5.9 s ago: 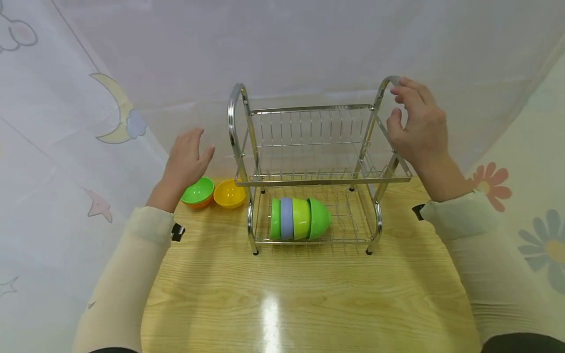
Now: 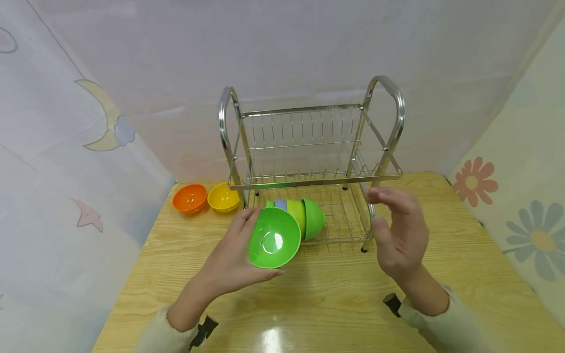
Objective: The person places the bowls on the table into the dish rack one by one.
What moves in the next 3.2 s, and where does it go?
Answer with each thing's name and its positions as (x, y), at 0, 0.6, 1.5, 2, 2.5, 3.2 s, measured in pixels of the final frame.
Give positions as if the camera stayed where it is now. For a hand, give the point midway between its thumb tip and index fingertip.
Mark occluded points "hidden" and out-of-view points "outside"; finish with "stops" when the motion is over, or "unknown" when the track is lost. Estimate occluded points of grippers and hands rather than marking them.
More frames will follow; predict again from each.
green plastic bowl: hidden (301, 243) (315, 241) (319, 239) (337, 228) (340, 217)

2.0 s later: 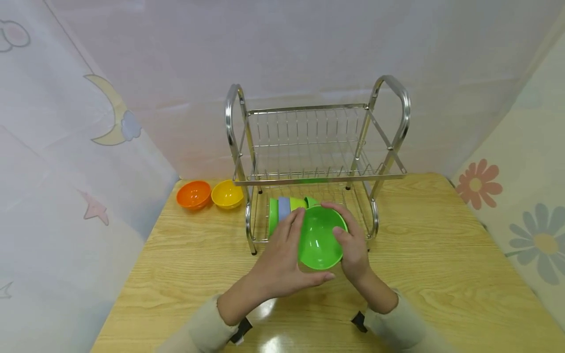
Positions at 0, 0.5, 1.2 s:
green plastic bowl: (322, 237) (340, 226) (344, 216)
left hand: (324, 240) (294, 215) (243, 112)
right hand: (335, 217) (349, 209) (346, 201)

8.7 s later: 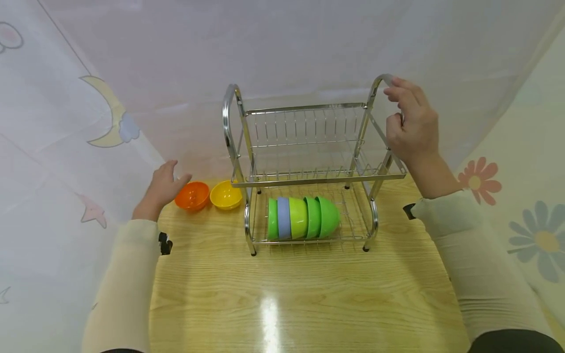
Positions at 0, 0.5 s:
left hand: (187, 166) (191, 188)

